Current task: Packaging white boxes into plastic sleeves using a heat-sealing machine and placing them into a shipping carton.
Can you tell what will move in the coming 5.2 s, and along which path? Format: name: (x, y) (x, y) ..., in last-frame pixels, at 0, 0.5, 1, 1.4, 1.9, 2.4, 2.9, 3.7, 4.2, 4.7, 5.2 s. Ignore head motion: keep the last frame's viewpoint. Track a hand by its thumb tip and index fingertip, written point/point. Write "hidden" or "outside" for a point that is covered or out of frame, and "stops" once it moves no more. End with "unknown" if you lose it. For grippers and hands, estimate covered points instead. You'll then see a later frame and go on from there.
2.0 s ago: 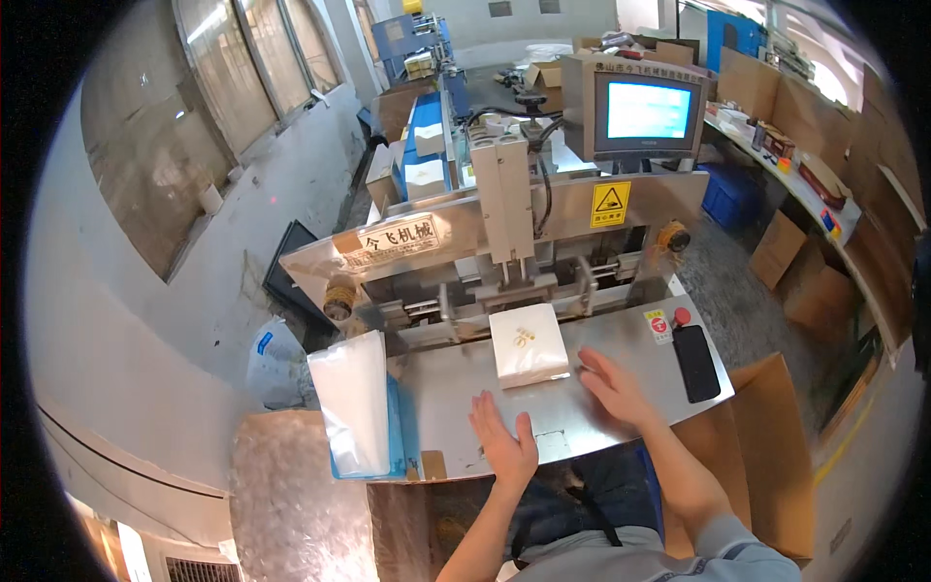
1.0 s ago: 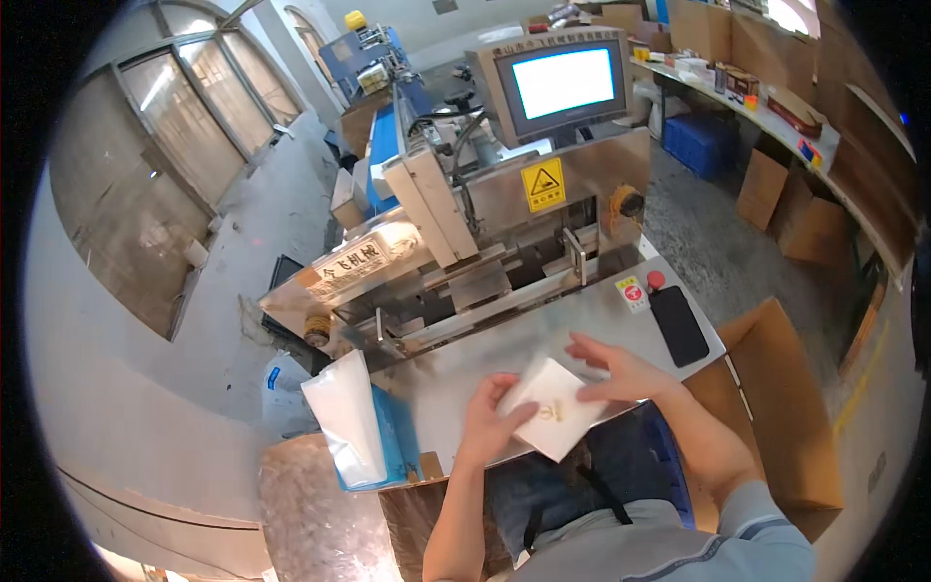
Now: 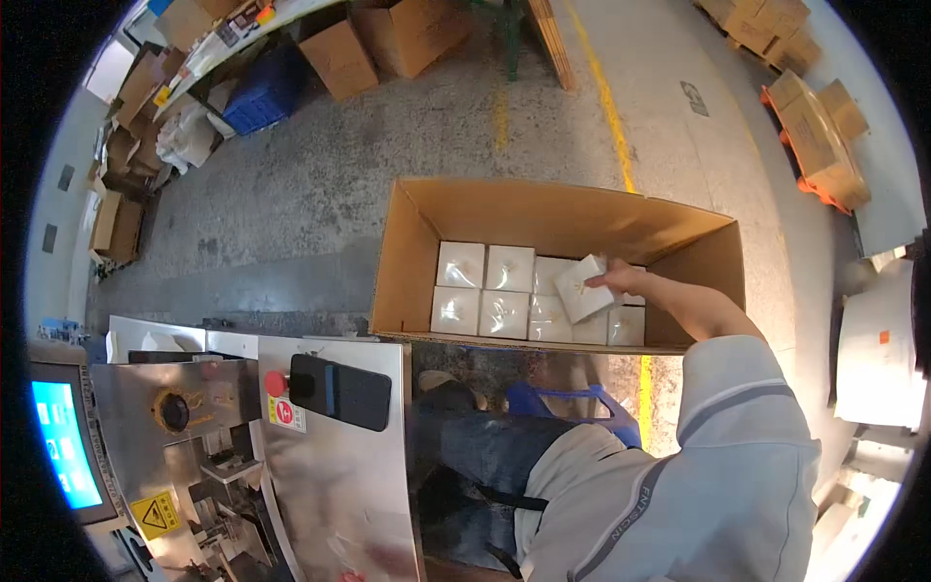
white box with gold logo: (585, 288) (618, 233) hidden hidden hidden hidden hidden hidden hidden hidden hidden
clear plastic sleeve: hidden hidden hidden outside outside outside outside (317, 556) (304, 555) (306, 549) (301, 544)
left hand: (352, 579)/(346, 576) outside outside outside outside outside outside (271, 540)/(261, 535) (378, 537)/(350, 550) (379, 539)/(357, 549) (372, 566)/outside
right hand: (590, 287)/(597, 278) (579, 287)/(586, 287) (546, 258)/(539, 248) (468, 304)/(442, 275) outside outside (395, 569)/(386, 563) (264, 521)/(255, 516) (281, 523)/(261, 517) (267, 532)/(246, 522) (258, 530)/(247, 517)

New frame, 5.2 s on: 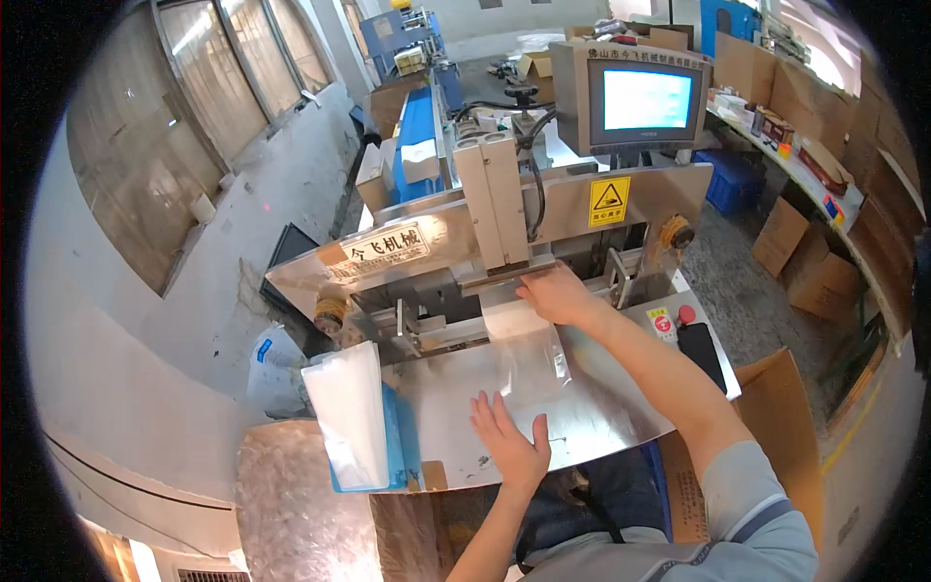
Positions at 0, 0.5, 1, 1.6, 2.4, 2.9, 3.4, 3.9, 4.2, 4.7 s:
white box with gold logo: hidden (523, 352) (524, 349) (593, 430) (751, 514) (683, 531) hidden hidden hidden hidden
clear plastic sleeve: hidden hidden hidden hidden hidden hidden hidden (329, 412) (355, 392) (576, 478)
left hand: (544, 419)/(503, 396) (534, 418)/(493, 397) (499, 352)/(492, 353) (573, 417)/(557, 386) (478, 285)/(487, 282) (500, 339)/(499, 331) (262, 431)/(275, 436) (304, 394)/(297, 388) (362, 398)/(363, 390) (552, 444)/(549, 454)
right hand: (527, 294)/(530, 281) (573, 352)/(571, 328) (549, 351)/(550, 336) (612, 438)/(593, 390) (752, 517)/(755, 516) (680, 561)/(681, 560) (750, 460)/(751, 453) (749, 406)/(750, 382) (681, 398)/(684, 358) (588, 434)/(599, 425)

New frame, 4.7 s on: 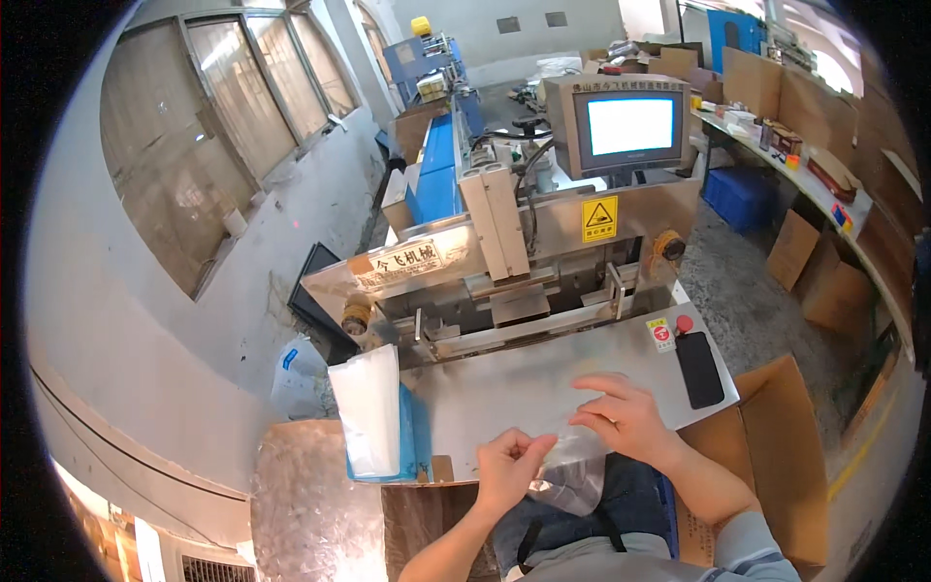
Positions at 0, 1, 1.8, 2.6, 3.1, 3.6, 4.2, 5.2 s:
white box with gold logo: hidden hidden hidden hidden (533, 355) (533, 355) (550, 378) (756, 542)
clear plastic sleeve: (569, 469) (533, 407) (532, 360) (532, 352) (535, 357) hidden hidden hidden
left hand: (548, 437)/(546, 447) (504, 382)/(501, 387) (566, 423)/(541, 398) (563, 420)/(526, 393) (541, 416)/(497, 396) (500, 378)/(484, 369) (536, 382)/(517, 371) (503, 384)/(497, 382)
right hand: (577, 424)/(589, 417) (571, 368)/(573, 370) (537, 338)/(532, 311) (532, 312)/(529, 292) (542, 312)/(537, 290) (578, 375)/(578, 357) (576, 379)/(583, 353) (755, 546)/(759, 548)

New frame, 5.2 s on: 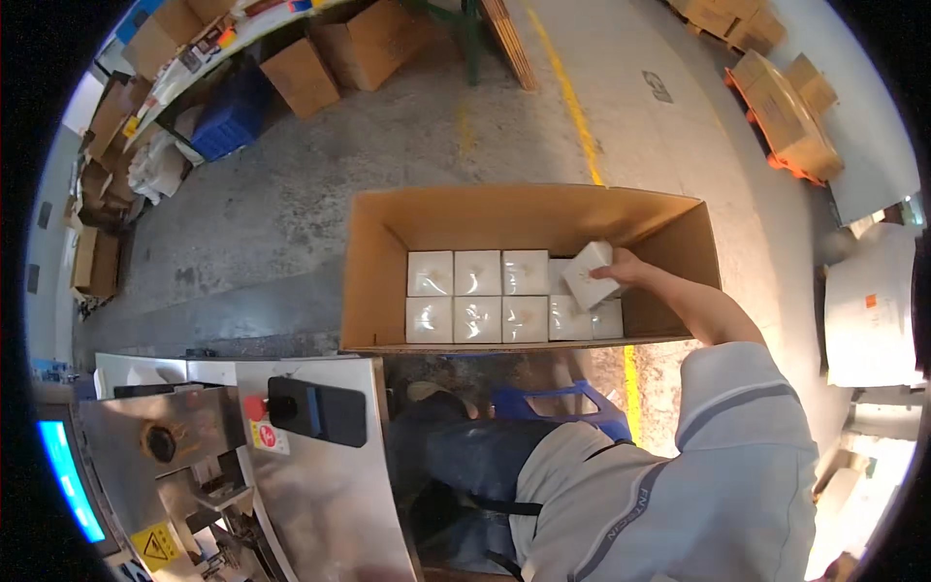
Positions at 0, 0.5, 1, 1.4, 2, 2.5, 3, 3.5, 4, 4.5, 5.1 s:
clear plastic sleeve: hidden hidden hidden outside outside outside outside (308, 569) (310, 579) (307, 579) outside
left hand: outside outside outside outside outside outside outside (270, 571)/(264, 564) (370, 557)/(342, 571) (367, 552)/(339, 566) (362, 559)/(333, 578)
right hand: (595, 274)/(599, 262) (598, 290)/(596, 282) (499, 272)/(489, 259) (408, 358)/(376, 339) outside outside outside/(338, 574) (248, 522)/(248, 519) (282, 557)/(253, 550) (273, 554)/(245, 544) (277, 569)/(247, 557)

